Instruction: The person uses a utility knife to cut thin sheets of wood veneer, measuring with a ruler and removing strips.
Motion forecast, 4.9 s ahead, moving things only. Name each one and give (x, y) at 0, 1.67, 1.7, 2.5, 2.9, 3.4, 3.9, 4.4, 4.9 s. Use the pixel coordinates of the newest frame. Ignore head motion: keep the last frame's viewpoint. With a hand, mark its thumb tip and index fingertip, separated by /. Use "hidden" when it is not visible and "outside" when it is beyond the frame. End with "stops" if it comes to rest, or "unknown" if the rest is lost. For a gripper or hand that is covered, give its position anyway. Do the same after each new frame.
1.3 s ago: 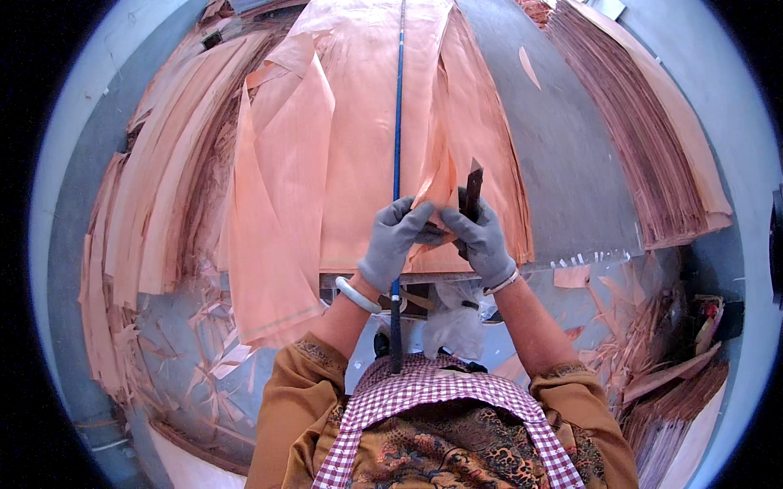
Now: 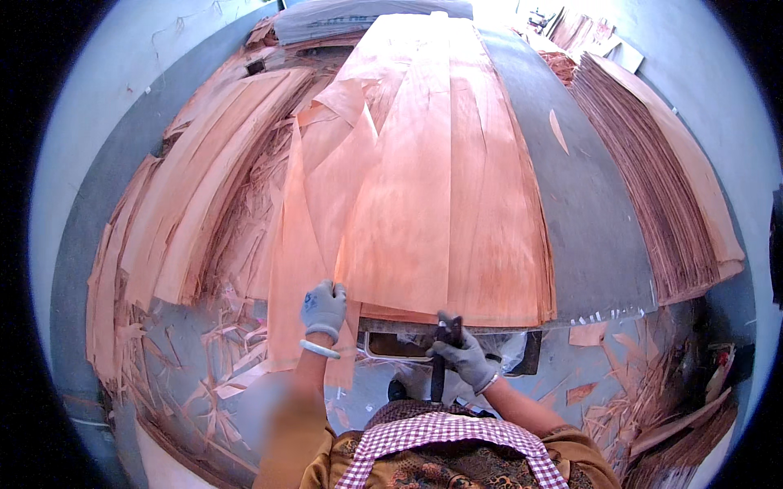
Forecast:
black utility knife: (453, 333) (648, 332) (648, 337) (658, 294) (670, 313) (667, 328) (627, 280) (585, 375) (582, 389)
long blue rod with black handle: (438, 373) (651, 370) (651, 373) (665, 329) (675, 304) (669, 281) (618, 256) (531, 287) (531, 287)
large wide veneer sheet: (414, 196) (526, 211) (530, 214) (523, 191) (518, 226) (524, 232) (539, 261) stops
torn curled veneer piece: (316, 208) (528, 262) (533, 263) (565, 227) (556, 248) (565, 257) (601, 264) stops
left hand: (339, 286)/(333, 295) (372, 384)/(362, 368) (378, 386)/(366, 371) (432, 282)/(427, 281) (441, 310)/(434, 302) (456, 305)/(452, 303) (538, 387)/(539, 378) (492, 393)/(465, 385) (510, 382)/(501, 367)
right hand: (436, 347)/(433, 326) (639, 336)/(639, 338) (640, 340)/(641, 343) (653, 298)/(656, 293) (666, 317)/(665, 319) (661, 329)/(662, 332) (618, 289)/(612, 293) (588, 385)/(581, 387) (582, 398)/(574, 404)

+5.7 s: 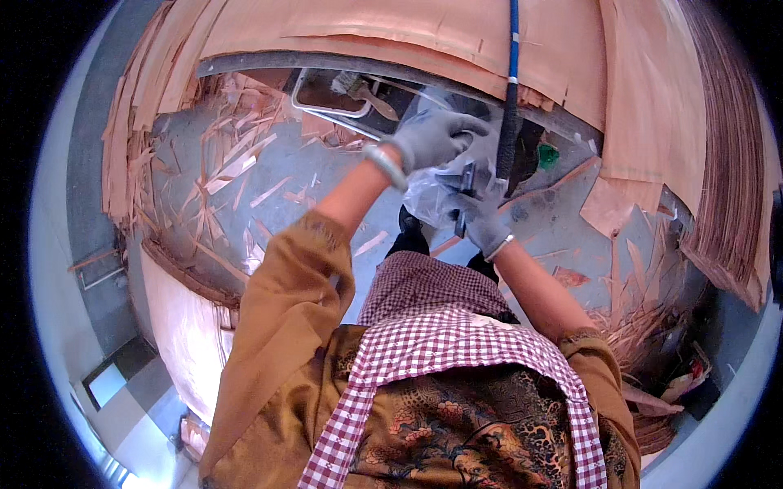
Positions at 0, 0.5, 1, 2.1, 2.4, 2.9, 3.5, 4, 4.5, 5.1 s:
black utility knife: (465, 196) (455, 162) (511, 227) (397, 124) (378, 109) (372, 111) (429, 217) (664, 305) (722, 248) (736, 146)
long white tape strip: hidden (430, 131) (467, 211) (424, 226) (350, 131) (327, 128) (513, 214) (653, 311) (711, 209) (726, 128)
clear plastic bag: (438, 186) (432, 166) (442, 166) (427, 184) stops
wooden-handled brush: (367, 95) (367, 95) (367, 95) (353, 92) (327, 91) (329, 95) (381, 108) hidden hidden hidden
left hand: (470, 152)/(485, 125) (402, 153)/(414, 153) (435, 203)/(416, 126) (382, 232)/(388, 228) (331, 116)/(333, 114) (259, 143)/(259, 136) (364, 304)/(355, 308) (649, 311)/(648, 305) (702, 170)/(705, 170) (723, 131)/(726, 135)
right hand: (452, 203)/(447, 186) (436, 180)/(436, 158) (494, 257)/(476, 240) (391, 141)/(386, 134) (368, 125)/(362, 122) (371, 130)/(368, 127) (431, 232)/(421, 215) (658, 320)/(654, 305) (720, 252)/(715, 249) (736, 154)/(732, 152)

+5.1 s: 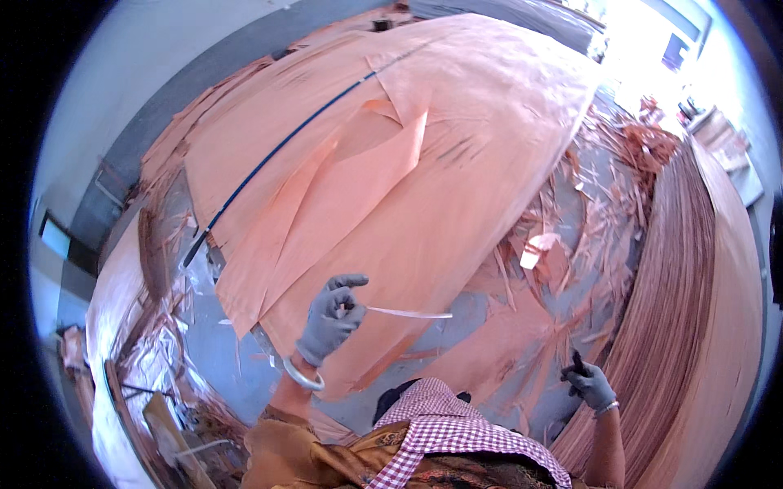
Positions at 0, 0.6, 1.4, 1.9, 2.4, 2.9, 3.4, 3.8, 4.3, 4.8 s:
black utility knife: (579, 364) (537, 203) (463, 114) (542, 103) (559, 111) (511, 86) (541, 83) (531, 123) (525, 125) (544, 127)
torn curled veneer piece: (330, 202) (330, 202) (388, 197) (446, 154) (473, 159) (464, 169) (467, 174) (450, 199) (426, 199) (384, 139)
long white tape strip: (404, 313) (409, 297) (452, 273) hidden hidden hidden hidden (431, 227) (408, 220) (424, 180)
left hand: (360, 308)/(354, 312) (349, 237)/(362, 239) (395, 255)/(395, 253) (402, 196)/(373, 189) (395, 194)/(376, 188) (403, 189)/(389, 177) (369, 189)/(365, 185) (333, 156)/(327, 155) (306, 120)/(291, 124) (323, 85)/(308, 85)
right hand: (569, 376)/(566, 374) (541, 214)/(533, 213) (467, 110)/(464, 110) (548, 102)/(548, 101) (564, 110)/(565, 111) (508, 92)/(506, 91) (546, 94)/(536, 87) (530, 134)/(521, 113) (521, 131)/(508, 117) (489, 84)/(475, 75)

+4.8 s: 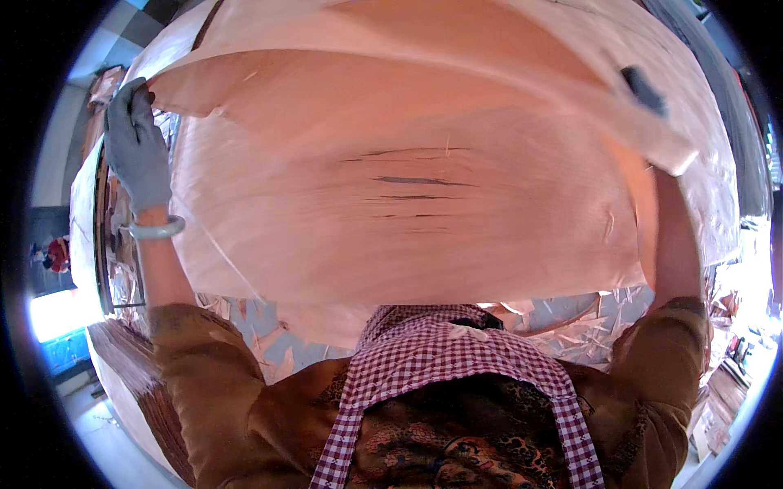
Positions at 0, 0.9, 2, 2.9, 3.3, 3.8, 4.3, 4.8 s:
black utility knife: (565, 280) (593, 326) (607, 235) (751, 198) (670, 221) (572, 227) (586, 216) (558, 213)
torn curled veneer piece: (391, 79) (469, 160) (471, 166) (543, 176) (472, 162) (438, 162) (428, 148) (444, 148)
long white tape strip: (223, 257) (270, 251) (302, 303) hidden hidden (291, 301) (291, 287) (290, 293)
left hand: (141, 93)/(139, 82) (317, 238)/(319, 234) (292, 237)/(282, 249) (264, 256)/(256, 260) (280, 247)/(268, 251) (272, 218)/(272, 219) (241, 156)/(244, 146) (263, 222)/(272, 215)
right hand: (593, 134)/(591, 102) (592, 334)/(582, 332) (601, 241)/(602, 218) (740, 185)/(752, 172) (665, 213)/(662, 196) (567, 233)/(564, 209) (575, 220)/(577, 197) (556, 218)/(557, 197)

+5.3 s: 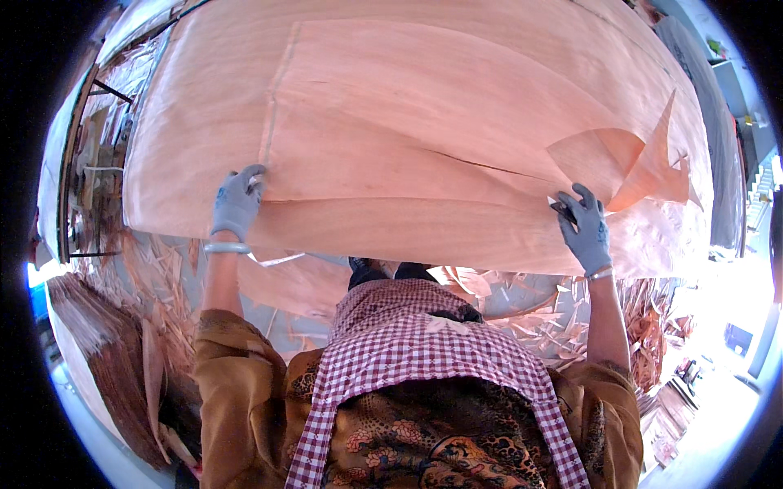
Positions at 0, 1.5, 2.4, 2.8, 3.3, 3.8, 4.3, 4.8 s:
black utility knife: (564, 213) (532, 201) (510, 188) (512, 187) (527, 188) (533, 190) (543, 200) (531, 202)
torn curled veneer piece: (434, 122) (460, 121) (449, 118) stops
long white tape strip: (269, 260) (505, 231) (501, 224) (501, 224) (516, 240) (520, 245) stops
left hand: (256, 183)/(257, 170) (451, 170)/(461, 147) (456, 192)/(465, 163) (466, 187)/(476, 160) (470, 187)/(483, 157) (470, 189)/(483, 155) (466, 184)/(480, 156) (473, 193)/(483, 162)
right hand: (564, 221)/(563, 198) (511, 201)/(505, 199) (501, 192)/(507, 180) (500, 197)/(498, 186) (513, 193)/(509, 192) (518, 197)/(518, 195) (524, 196)/(529, 186) (520, 205)/(525, 200)

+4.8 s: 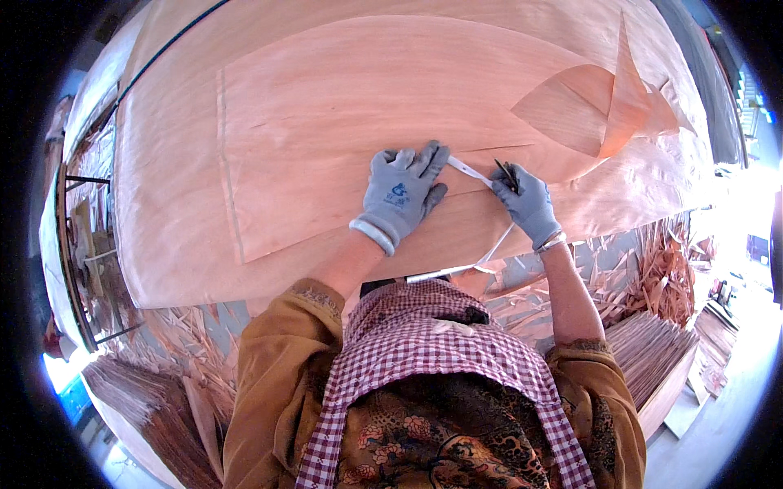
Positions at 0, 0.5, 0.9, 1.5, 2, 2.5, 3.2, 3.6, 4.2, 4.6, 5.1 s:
black utility knife: (508, 178) (505, 185) (555, 246) (498, 303) (476, 156) (480, 177) (286, 155) (291, 183) (410, 193) (536, 141) (313, 108)
torn curled veneer piece: (394, 117) (394, 117) (394, 117) (396, 119) (384, 111) (379, 130) (386, 115) stops
long white tape strip: (504, 235) (502, 247) (527, 243) hidden hidden hidden hidden hidden hidden hidden hidden
left hand: (441, 189)/(443, 153) (444, 194)/(452, 160) (415, 190)/(422, 166) (264, 242)/(239, 245) (233, 192)/(232, 205) (215, 202)/(213, 183) (253, 186)/(236, 166) (251, 187)/(235, 167) (362, 137)/(340, 104) (368, 144)/(343, 108) (372, 141)/(348, 112)
right hand: (497, 186)/(502, 177) (489, 198)/(492, 201) (554, 262)/(547, 258) (495, 320)/(494, 303) (472, 161)/(458, 140) (476, 185)/(470, 168) (299, 170)/(320, 175) (317, 194)/(325, 189) (441, 200)/(443, 193) (555, 143)/(558, 140) (341, 106)/(343, 101)

